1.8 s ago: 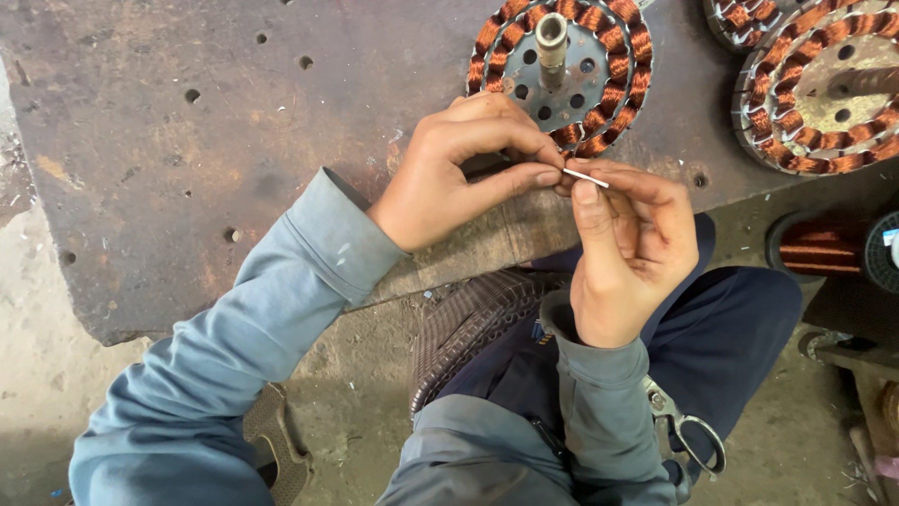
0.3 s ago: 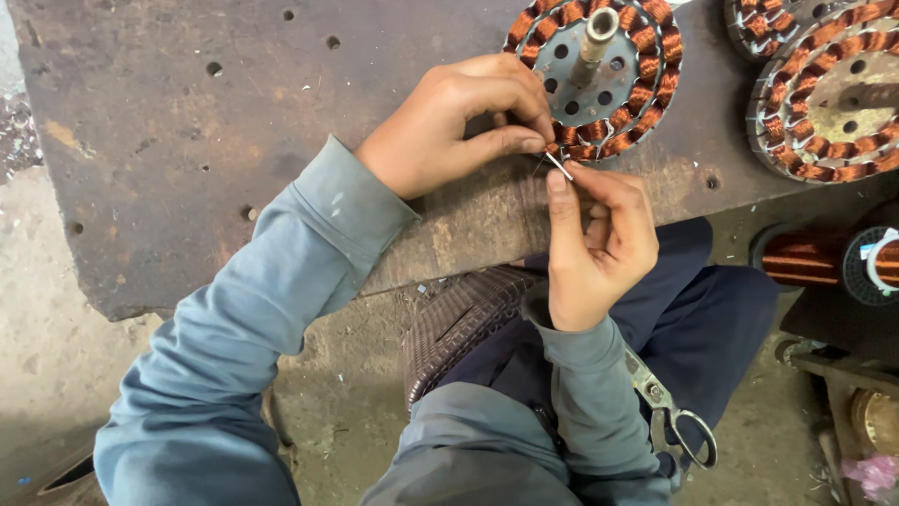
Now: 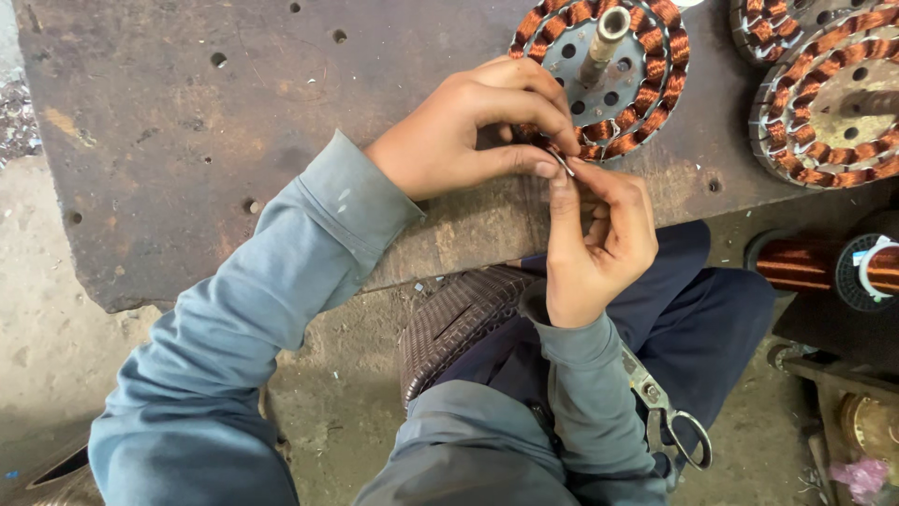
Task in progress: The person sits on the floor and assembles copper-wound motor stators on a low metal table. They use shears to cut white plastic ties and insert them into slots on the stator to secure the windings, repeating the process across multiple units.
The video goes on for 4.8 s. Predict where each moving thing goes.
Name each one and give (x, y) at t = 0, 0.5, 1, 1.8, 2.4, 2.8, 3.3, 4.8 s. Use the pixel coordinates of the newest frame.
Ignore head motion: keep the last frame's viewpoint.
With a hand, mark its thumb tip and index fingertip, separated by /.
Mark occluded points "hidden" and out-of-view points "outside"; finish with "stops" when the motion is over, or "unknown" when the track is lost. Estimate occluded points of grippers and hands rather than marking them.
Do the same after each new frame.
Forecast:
short white plastic sleeve: (563, 164) (556, 163) (547, 145) (539, 130) stops
left hand: (550, 179)/(564, 146) (538, 168)/(546, 144) (537, 167)/(552, 140) (518, 188)/(520, 178) (534, 195)/(540, 193) (517, 211)/(529, 193) (516, 181)/(519, 165) (508, 168)/(519, 167)
right hand: (557, 174)/(576, 168) (562, 177)/(576, 172) (558, 183)/(574, 182) (552, 187)/(565, 180) (540, 204)/(560, 197) (539, 193)/(552, 191) (531, 194)/(542, 193) (563, 194)/(572, 183)

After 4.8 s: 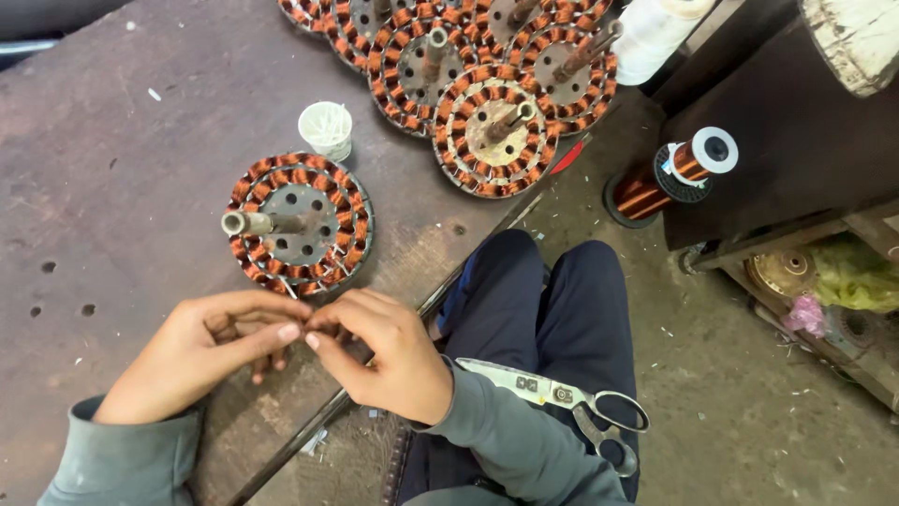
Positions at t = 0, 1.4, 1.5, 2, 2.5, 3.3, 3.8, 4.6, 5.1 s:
left hand: (285, 332)/(302, 318) (286, 348)/(292, 332) (290, 350)/(287, 335) (288, 352)/(281, 338) (272, 327)/(278, 312) (298, 347)/(289, 330) (278, 325)/(281, 313) (292, 358)/(284, 342) (280, 331)/(295, 323)
right hand: (314, 341)/(316, 328) (305, 340)/(299, 328) (307, 339)/(289, 323) (309, 343)/(278, 333) (304, 335)/(301, 328) (311, 338)/(297, 320) (304, 334)/(304, 325) (306, 335)/(286, 325) (299, 350)/(299, 339)

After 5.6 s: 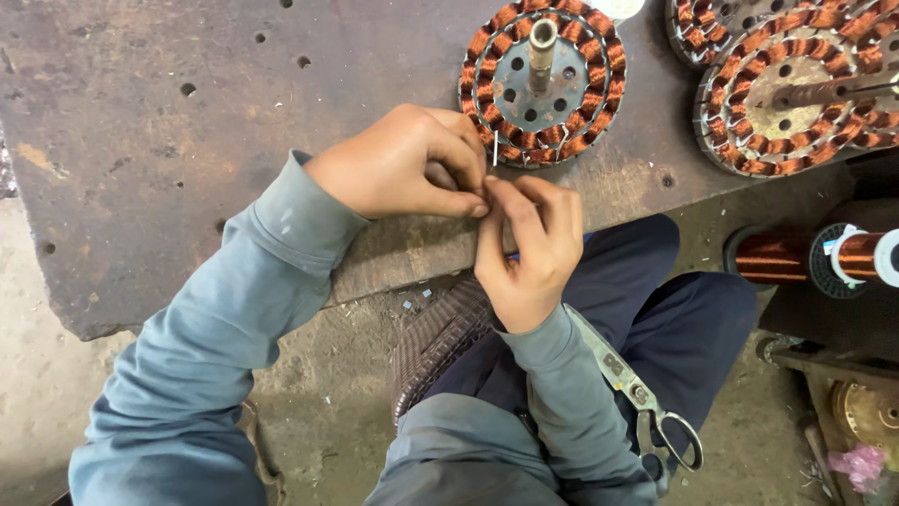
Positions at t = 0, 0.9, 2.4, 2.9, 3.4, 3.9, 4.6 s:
left hand: (477, 213)/(474, 193) (485, 191)/(485, 185) (471, 214)/(473, 195) (476, 183)/(485, 174) (466, 203)/(470, 188) (466, 178)/(470, 170) (472, 205)/(475, 190)
right hand: (493, 204)/(497, 179) (485, 206)/(501, 198) (493, 201)/(493, 178) (485, 206)/(495, 197) (496, 201)/(496, 179) (489, 202)/(501, 190) (496, 203)/(497, 180)

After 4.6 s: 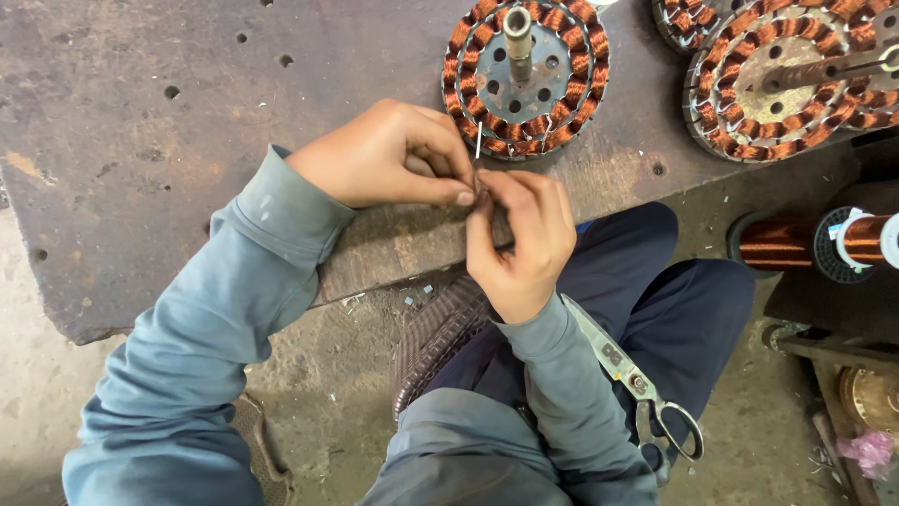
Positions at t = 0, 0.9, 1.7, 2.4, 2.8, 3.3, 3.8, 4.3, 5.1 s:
left hand: (461, 202)/(465, 186) (461, 190)/(463, 166) (461, 196)/(464, 182) (456, 175)/(453, 166) (442, 176)/(455, 169) (432, 197)/(437, 183) (429, 195)/(432, 188) (407, 172)/(414, 164) (416, 190)/(427, 184)
right hand: (485, 199)/(484, 175) (480, 190)/(491, 178) (481, 198)/(493, 182) (472, 199)/(486, 188) (484, 205)/(496, 190) (490, 215)/(496, 178) (486, 211)/(495, 184) (494, 203)/(508, 192) (484, 214)/(489, 178)

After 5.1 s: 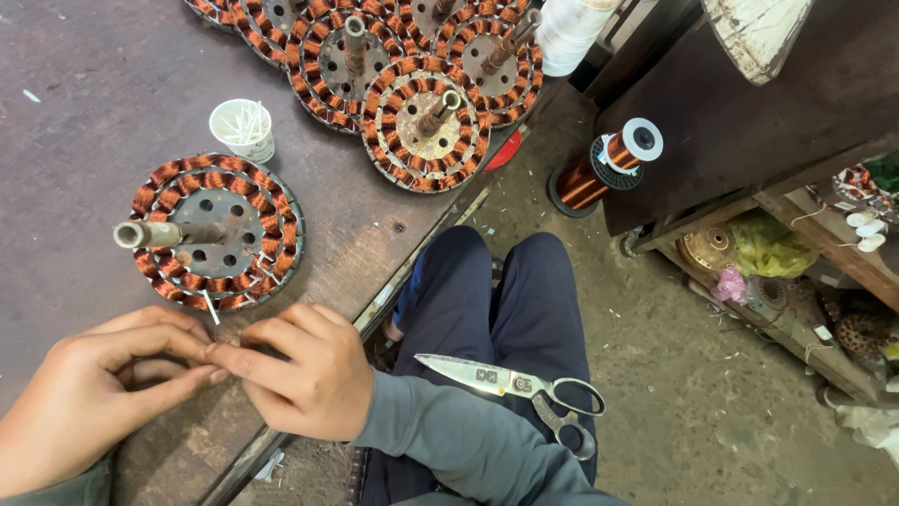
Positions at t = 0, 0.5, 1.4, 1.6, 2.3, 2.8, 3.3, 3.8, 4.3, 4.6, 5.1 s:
left hand: (202, 377)/(212, 362) (197, 362)/(202, 336) (205, 380)/(213, 367) (206, 380)/(212, 368) (204, 366)/(214, 348) (219, 380)/(211, 365) (204, 390)/(197, 370) (233, 324)/(210, 315) (248, 284)/(233, 270) (240, 286)/(238, 271) (192, 307)/(183, 282)
right hand: (248, 374)/(216, 353) (246, 368)/(240, 351) (252, 373)/(220, 351) (252, 370)/(221, 349) (249, 375)/(248, 361) (247, 367)/(238, 353) (232, 383)/(222, 373) outside/(290, 498) outside outside outside

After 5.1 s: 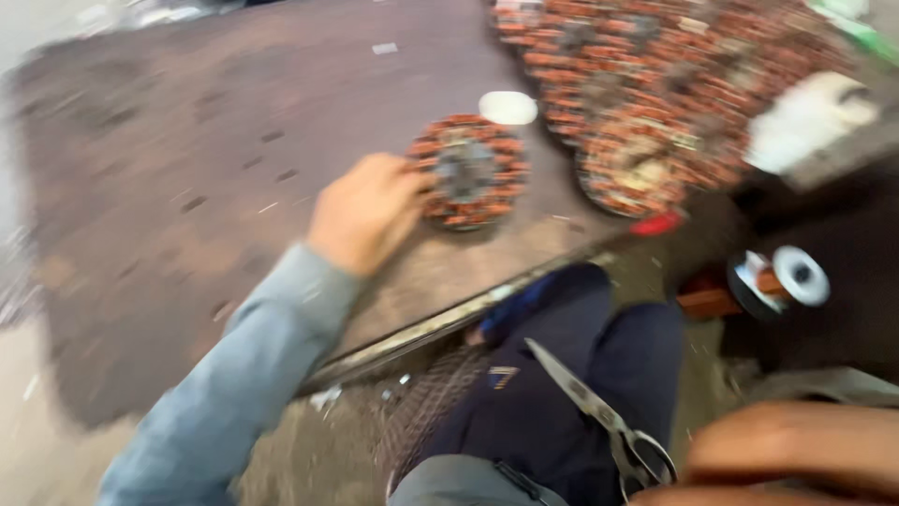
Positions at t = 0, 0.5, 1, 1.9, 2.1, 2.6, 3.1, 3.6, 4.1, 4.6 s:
left hand: (420, 204)/(426, 184) (437, 194)/(442, 180) (425, 193)/(433, 184) (442, 195)/(445, 172) (444, 200)/(449, 179) (438, 193)/(435, 175) (443, 197)/(441, 178) (442, 205)/(439, 181) (435, 200)/(431, 182) (439, 200)/(439, 180)
right hand: outside outside outside (648, 495)/(644, 438) (647, 497)/(643, 437) (635, 494)/(637, 450) (622, 498)/(628, 454) (617, 492)/(622, 456) (619, 488)/(626, 448) (617, 485)/(623, 445)

